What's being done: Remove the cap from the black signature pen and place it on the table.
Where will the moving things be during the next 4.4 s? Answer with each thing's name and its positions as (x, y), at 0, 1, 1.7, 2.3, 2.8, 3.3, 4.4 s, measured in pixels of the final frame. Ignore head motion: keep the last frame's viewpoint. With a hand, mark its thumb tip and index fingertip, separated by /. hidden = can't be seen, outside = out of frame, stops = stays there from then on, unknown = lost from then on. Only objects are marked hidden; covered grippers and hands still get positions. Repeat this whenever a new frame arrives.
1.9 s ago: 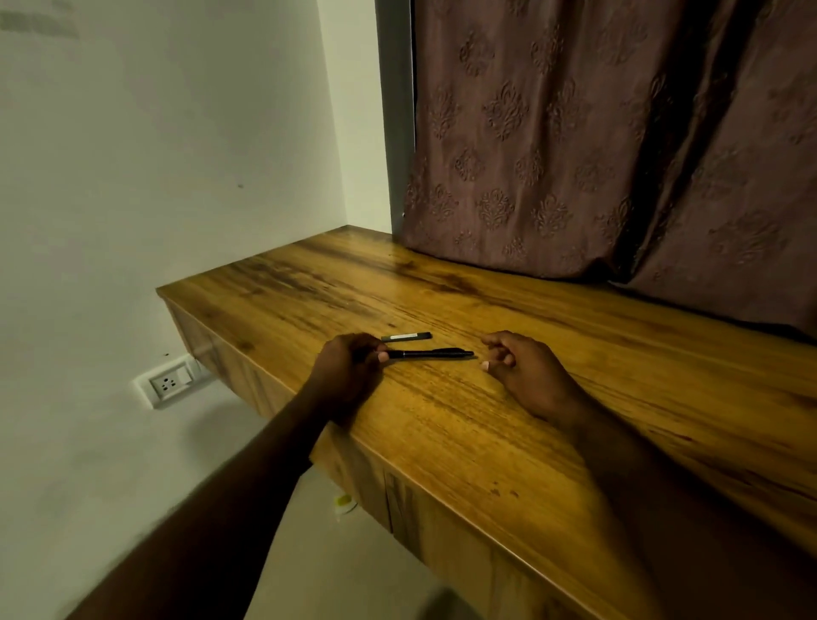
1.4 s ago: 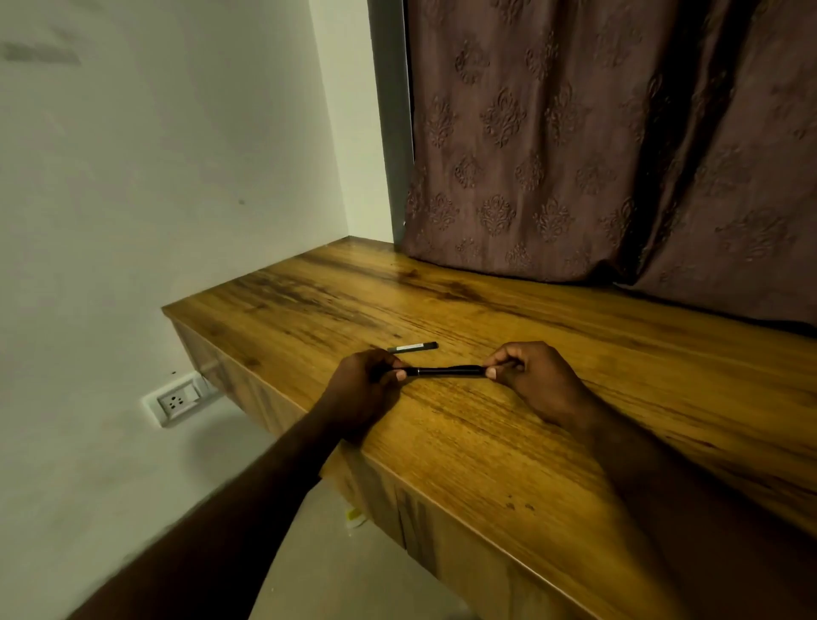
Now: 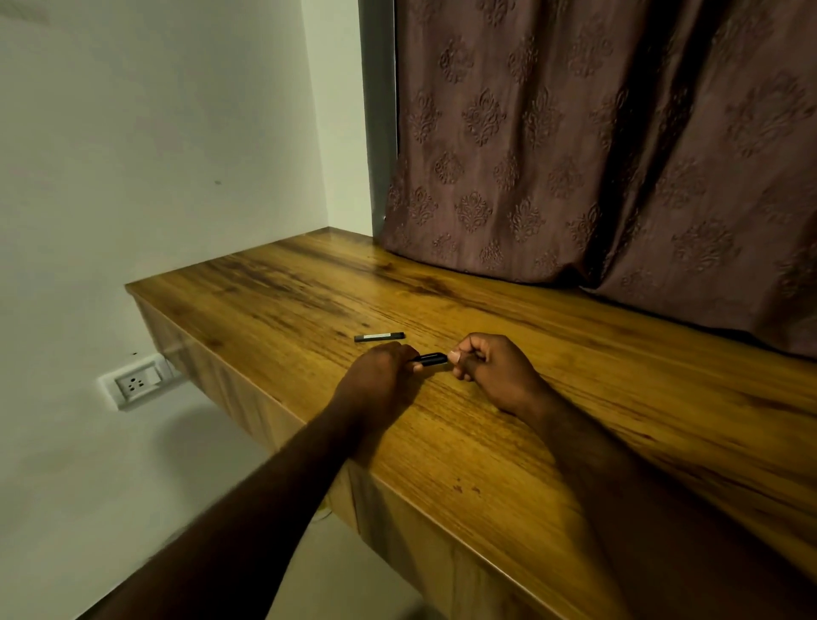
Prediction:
right hand: (450, 353)/(451, 365) (498, 339)/(492, 333) (487, 347)/(475, 333) (476, 351)/(473, 353) (463, 363)/(459, 359) (470, 358)/(464, 360) (510, 359)/(509, 364)

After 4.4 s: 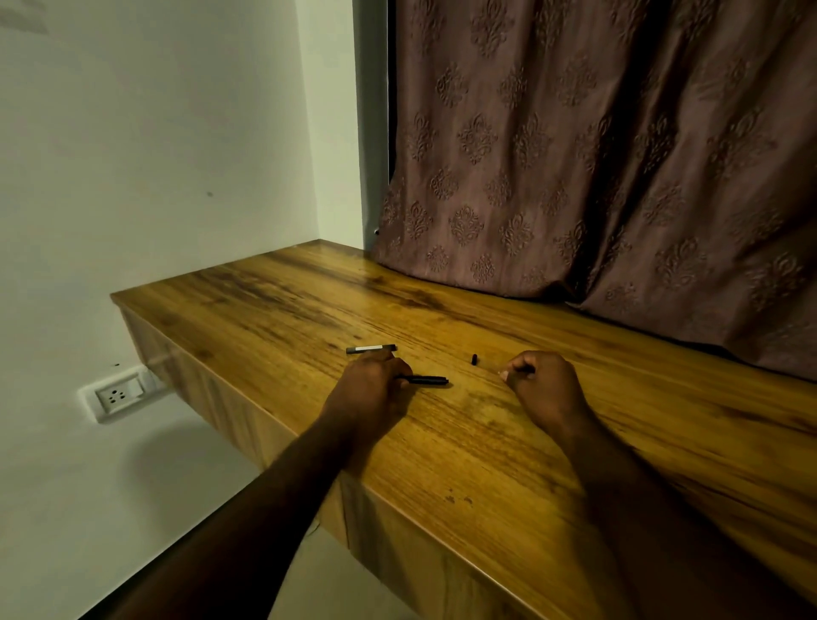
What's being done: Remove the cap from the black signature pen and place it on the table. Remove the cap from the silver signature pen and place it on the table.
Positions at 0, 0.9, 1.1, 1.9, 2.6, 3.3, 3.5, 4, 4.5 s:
black pen: (416, 380) (421, 386) (419, 387) (416, 383) (416, 383) (439, 390) stops
short silver-white pen: (371, 349) (371, 349) (371, 349) (371, 349) (378, 348) (416, 370) (426, 385) stops
square black cap of the silver pen: (392, 346) (392, 346) (392, 346) (392, 346) (394, 346) (436, 364) (449, 383) stops
left hand: (412, 378)/(409, 379) (408, 384)/(416, 389) (407, 385)/(411, 374) (370, 383)/(382, 368) (375, 345)/(370, 356) (420, 382)/(415, 371) (426, 386)/(420, 387) (437, 386)/(432, 383) (442, 389)/(437, 383)
right hand: (500, 371)/(500, 376) (502, 362)/(496, 362) (500, 360)/(495, 361) (499, 348)/(494, 369) (450, 378)/(445, 374) (477, 347)/(481, 372) (480, 355)/(480, 380) (469, 369)/(461, 380) (459, 371)/(457, 384)

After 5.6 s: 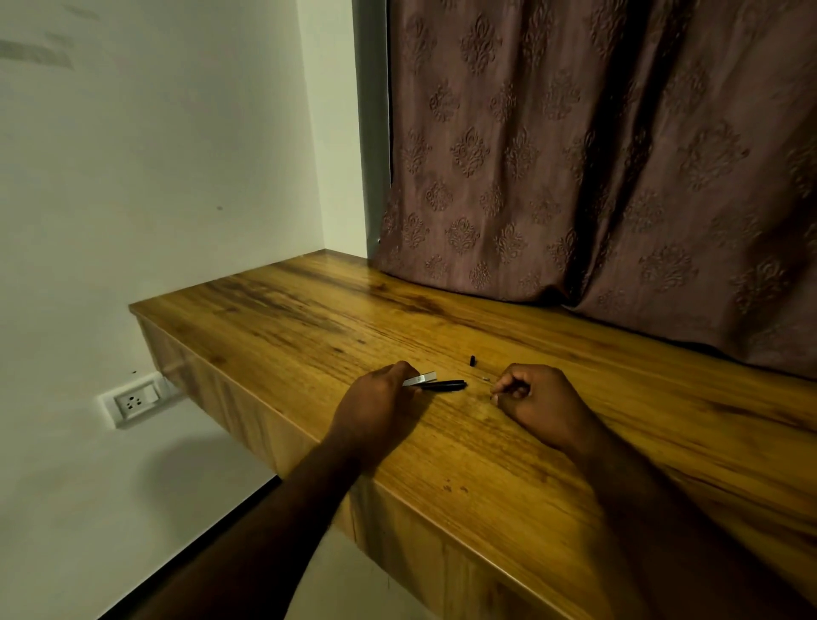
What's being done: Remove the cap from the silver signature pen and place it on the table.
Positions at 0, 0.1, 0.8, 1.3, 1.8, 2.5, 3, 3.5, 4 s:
short silver-white pen: (416, 380) (415, 381) (424, 385) (430, 370) (431, 372) (430, 370) (431, 375) (431, 368) (435, 369)
left hand: (430, 385)/(418, 385) (430, 385)/(417, 385) (442, 393)/(438, 380) (419, 376)/(415, 346) (411, 372)/(418, 350) (415, 372)/(420, 344) (414, 369)/(419, 355) (415, 371)/(421, 340) (422, 375)/(426, 350)
right hand: (494, 398)/(492, 397) (499, 402)/(492, 403) (449, 377)/(444, 380) (457, 379)/(451, 376) (453, 380)/(447, 378) (449, 380)/(442, 378) (457, 366)/(441, 377) (456, 374)/(443, 374) (459, 373)/(448, 373)

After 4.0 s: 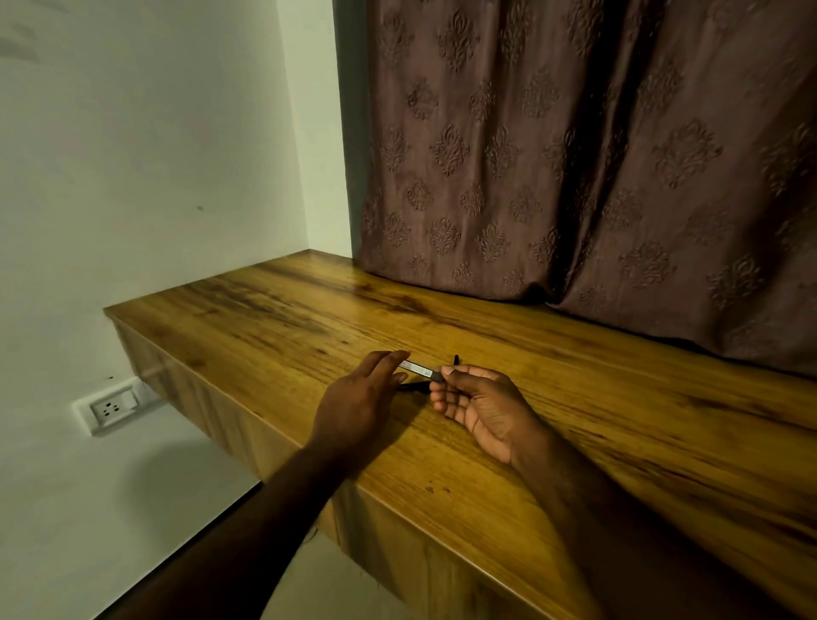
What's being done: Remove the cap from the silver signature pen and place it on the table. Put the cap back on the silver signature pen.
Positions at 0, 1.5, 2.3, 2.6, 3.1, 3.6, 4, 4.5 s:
short silver-white pen: (417, 369) (410, 366) (400, 359) (401, 357) (395, 350) (398, 356) stops
square black cap of the silver pen: (438, 377) hidden hidden hidden (487, 401) stops
left hand: (403, 375)/(408, 350) (397, 382)/(398, 353) (383, 364)/(386, 351) (381, 363)/(383, 353) (391, 367)/(384, 361) (396, 372)/(389, 373) stops
right hand: (441, 373)/(430, 373) (437, 377)/(430, 377) (459, 365)/(451, 370) (472, 360)/(462, 364) (514, 355)/(509, 361) (479, 368)/(485, 380) (471, 371)/(479, 385) (493, 367)/(496, 391)

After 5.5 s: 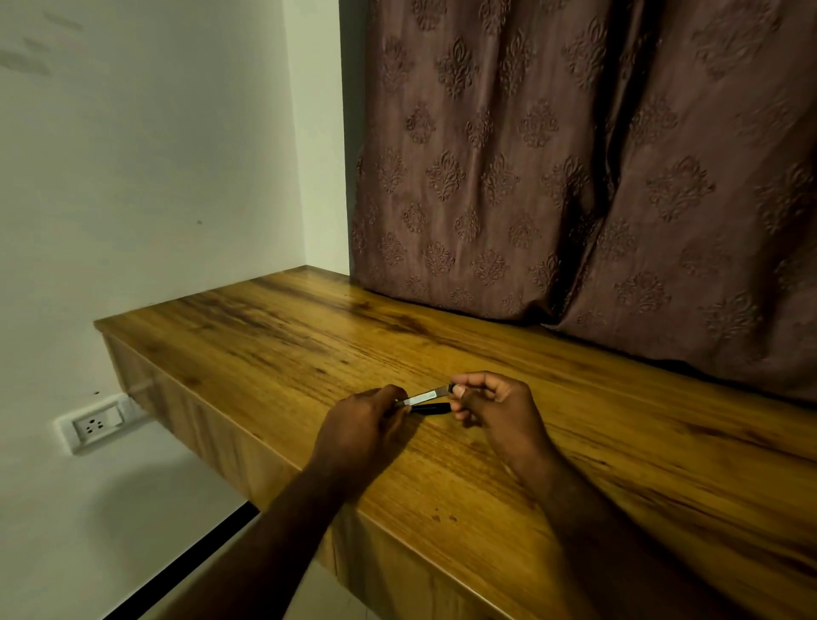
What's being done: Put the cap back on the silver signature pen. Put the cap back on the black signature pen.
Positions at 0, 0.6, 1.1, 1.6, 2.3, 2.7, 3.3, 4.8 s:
short silver-white pen: (423, 398) (421, 400) (420, 394) (358, 359) (382, 371) stops
square black cap of the silver pen: (452, 387) (446, 400) (444, 389) (372, 345) (398, 369) stops
left hand: (413, 407)/(408, 404) (406, 401)/(409, 399) (404, 404)/(403, 399) (345, 376)/(347, 379) (369, 371)/(366, 370) (366, 368)/(359, 365) (406, 404)/(397, 389) (409, 396)/(407, 377)
right hand: (457, 389)/(451, 380) (453, 400)/(444, 393) (452, 390)/(447, 387) (492, 380)/(484, 381) (491, 388)/(486, 392) (473, 399)/(477, 406) (480, 392)/(484, 405) (430, 395)/(428, 392)

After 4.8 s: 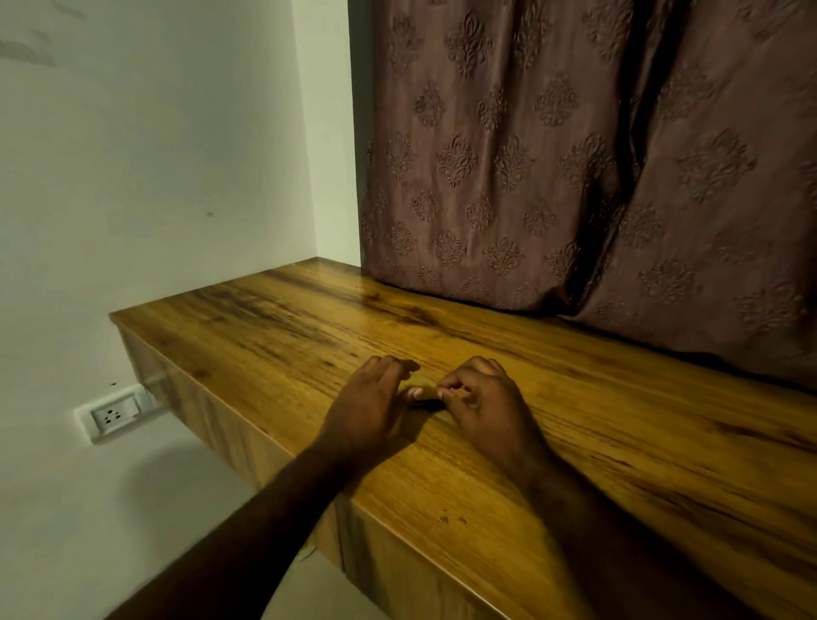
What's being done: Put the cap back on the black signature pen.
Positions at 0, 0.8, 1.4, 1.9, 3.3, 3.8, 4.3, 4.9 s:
black pen: (425, 405) (425, 395) (429, 388) (431, 388) (427, 386) (424, 385) stops
left hand: (418, 390)/(416, 370) (413, 397)/(413, 395) (426, 394)/(416, 393) (426, 393)/(415, 395) (419, 392)/(414, 392) (418, 392)/(412, 395) (415, 392)/(408, 394) (416, 389)/(405, 397)
right hand: (440, 390)/(438, 387) (488, 372)/(487, 365) (483, 375)/(479, 368) (480, 376)/(477, 371) (476, 379)/(464, 373) (468, 381)/(459, 365) (470, 379)/(461, 371) (482, 386)/(488, 375)

